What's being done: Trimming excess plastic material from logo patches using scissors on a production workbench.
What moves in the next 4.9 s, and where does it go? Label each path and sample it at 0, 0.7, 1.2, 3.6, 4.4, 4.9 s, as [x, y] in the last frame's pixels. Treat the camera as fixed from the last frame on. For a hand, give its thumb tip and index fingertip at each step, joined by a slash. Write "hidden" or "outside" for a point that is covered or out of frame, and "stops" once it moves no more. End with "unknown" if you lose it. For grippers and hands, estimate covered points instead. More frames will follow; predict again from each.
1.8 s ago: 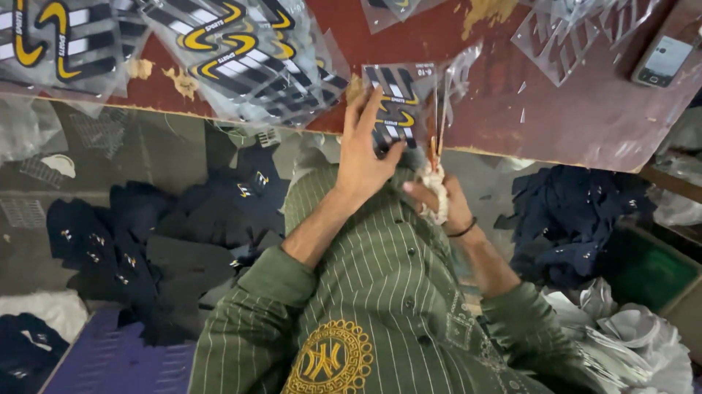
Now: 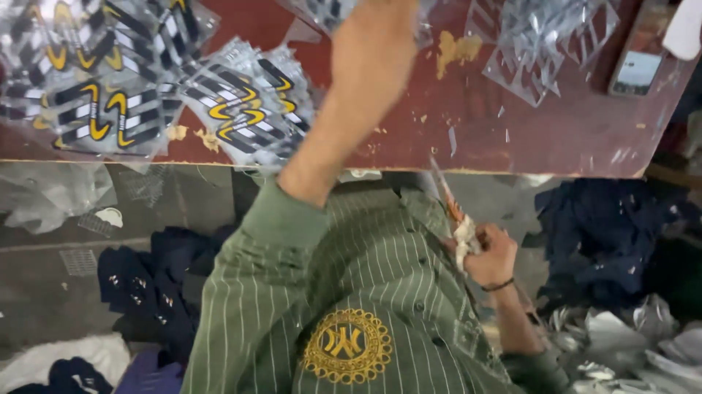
large scissors with cloth-wrapped handles: [453, 210] [448, 210] [431, 197] [458, 203] [442, 193] [438, 185]
striped logo patch on clear plastic: hidden [372, 119] [377, 132] [236, 108] stops
left hand: [409, 17]/[404, 3] [386, 152]/[360, 113] [391, 167]/[366, 129] unknown
right hand: [447, 240]/[470, 237] [451, 247]/[450, 236] [418, 231]/[431, 232] [445, 229]/[461, 230] [435, 230]/[436, 214] [419, 219]/[432, 216]

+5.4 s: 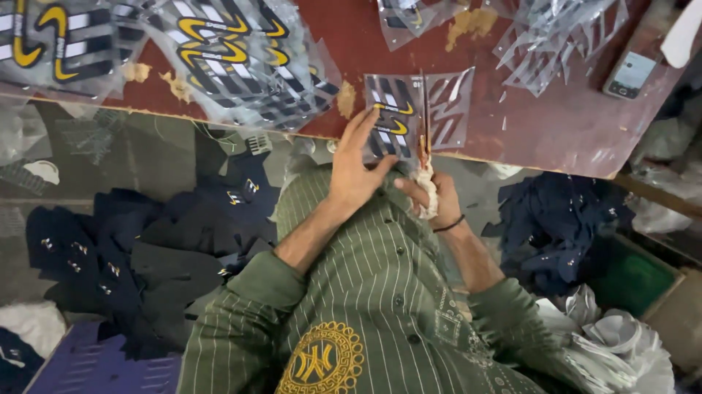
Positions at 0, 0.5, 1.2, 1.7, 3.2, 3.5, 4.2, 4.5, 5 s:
large scissors with cloth-wrapped handles: [424, 153] [427, 139] [494, 88] [531, 37] [543, 114] stops
striped logo patch on clear plastic: [393, 115] [389, 109] [269, 30] outside outside stops
clear plastic offcut: [450, 109] [445, 91] [450, 66] outside hidden hidden hidden hidden hidden
stack of striped logo patches: hidden hidden hidden hidden [172, 131] [209, 129] [262, 145] [250, 133] [263, 185]
left hand: [395, 160]/[378, 108] [387, 164]/[369, 110] [285, 118]/[241, 60] [262, 64]/[225, 24] [128, 139]/[135, 101] [136, 136]/[170, 105] [212, 138]/[252, 120] [205, 133]/[228, 116] [186, 161]/[203, 144]
right hand: [402, 184]/[412, 189] [411, 175]/[422, 173] [518, 114]/[533, 89] [554, 76]/[573, 59] outside unknown

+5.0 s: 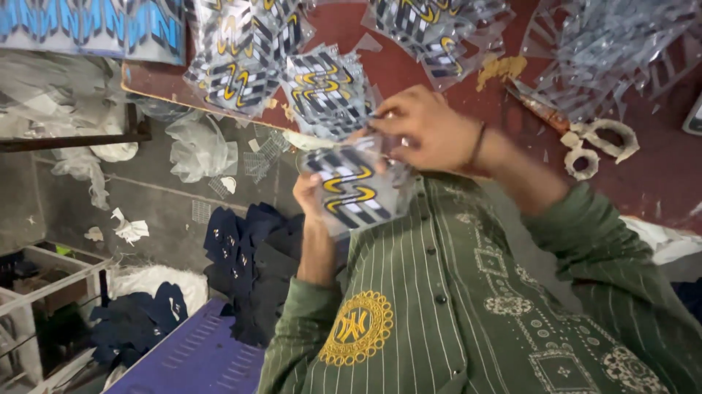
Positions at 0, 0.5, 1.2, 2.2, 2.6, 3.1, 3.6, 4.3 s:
stack of striped logo patches: [353, 188] [331, 173] [345, 151] [348, 133] [353, 129] [362, 165] stops
left hand: [310, 176]/[322, 168] [267, 167]/[321, 142] [302, 142]/[333, 130] [309, 147]/[338, 100] [329, 150]/[359, 130] [337, 182]/[360, 161] [331, 188]/[353, 166] [356, 202]/[364, 162]
right hand: [396, 136]/[386, 115] [417, 63]/[419, 50] [362, 165]/[355, 151] unknown

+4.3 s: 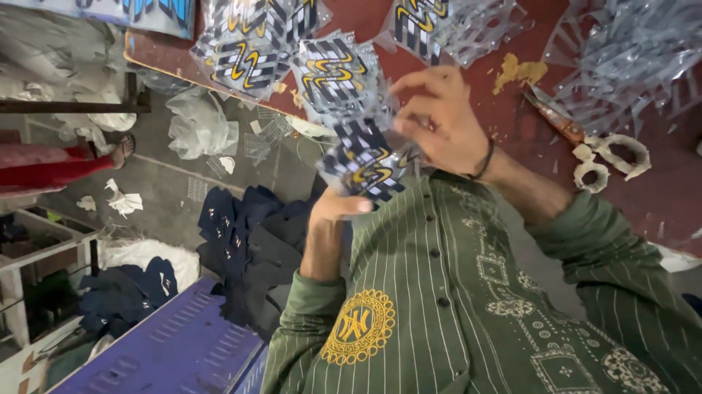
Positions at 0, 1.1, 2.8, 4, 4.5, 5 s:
stack of striped logo patches: [367, 162] [339, 174] [340, 157] [331, 161] [337, 165] [345, 172]
left hand: [362, 198]/[373, 156] [298, 169]/[320, 144] [308, 151]/[333, 127] [301, 158]/[331, 138] [299, 167]/[328, 123] [298, 162]/[331, 124]
right hand: [400, 129]/[406, 127] [488, 17]/outside unknown

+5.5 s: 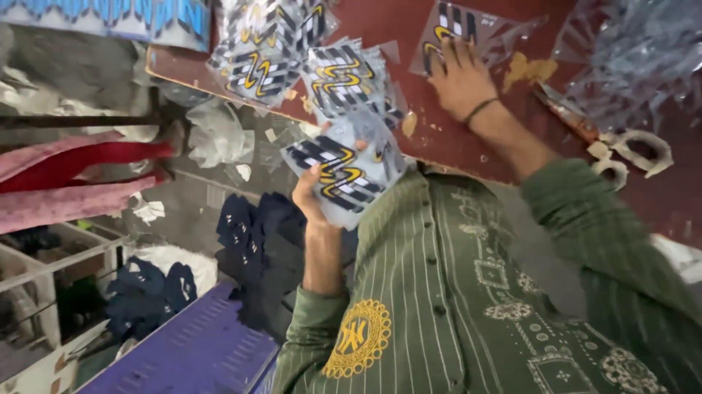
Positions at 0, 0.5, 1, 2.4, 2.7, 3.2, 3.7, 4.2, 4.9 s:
large scissors with cloth-wrapped handles: [592, 139] [592, 139] [592, 139] [592, 139] [592, 139] [594, 113] [575, 131] [481, 140] [464, 140]
stack of striped logo patches: [343, 170] [348, 159] [354, 154] [458, 90] [449, 116] [438, 97] [431, 94] [438, 104] [425, 110]
striped logo patch with ragged plastic edge: [455, 39] [357, 158] [364, 154] hidden hidden hidden hidden hidden hidden
left hand: [314, 165]/[326, 126] [308, 160]/[329, 145] [306, 154]/[328, 127] [425, 127]/[433, 103] [441, 121]/[433, 99] [424, 95]/[420, 94] [405, 88]/[401, 88] [417, 95]/[399, 107] [400, 127]/[385, 119]
right hand: [429, 79]/[434, 47] [378, 198]/[366, 176] [407, 143]/[400, 124] [472, 115]/[465, 92] [467, 114]/[458, 106] [595, 143]/[627, 123] [563, 186]/[567, 173] [464, 173]/[477, 178] [451, 179]/[472, 153]

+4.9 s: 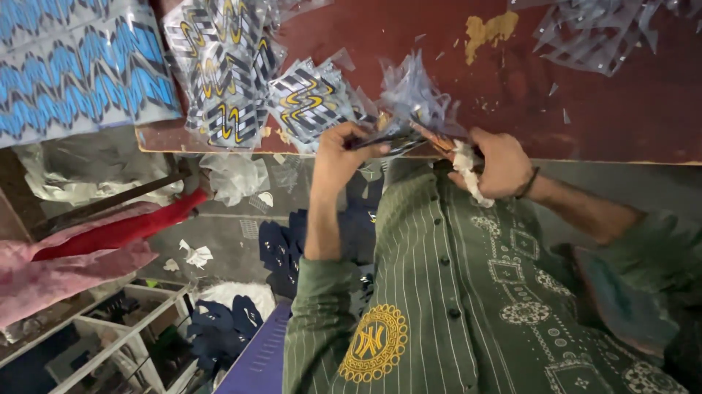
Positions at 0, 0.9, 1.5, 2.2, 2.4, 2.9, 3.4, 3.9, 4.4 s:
large scissors with cloth-wrapped handles: [448, 147] [442, 177] [435, 188] [446, 207] [443, 210] [439, 226] [445, 222] [509, 212] [509, 201]
stack of striped logo patches: [404, 123] [423, 145] [413, 166] [417, 187] [416, 192] [412, 212] [404, 219] [386, 166] [398, 162]
left hand: [383, 146]/[367, 142] [379, 174]/[395, 154] [387, 192]/[393, 178] [407, 218]/[411, 205] [407, 222]/[411, 205] [399, 233]/[400, 227] [402, 240]/[400, 232] [350, 195]/[353, 189] [347, 217]/[355, 203]
right hand: [453, 180]/[468, 147] [447, 222]/[454, 150] [452, 194]/[460, 161] [459, 206]/[457, 171] [462, 202]/[459, 176] [466, 209]/[467, 181] [469, 208]/[472, 187] [520, 253]/[500, 198] [538, 247]/[526, 172]

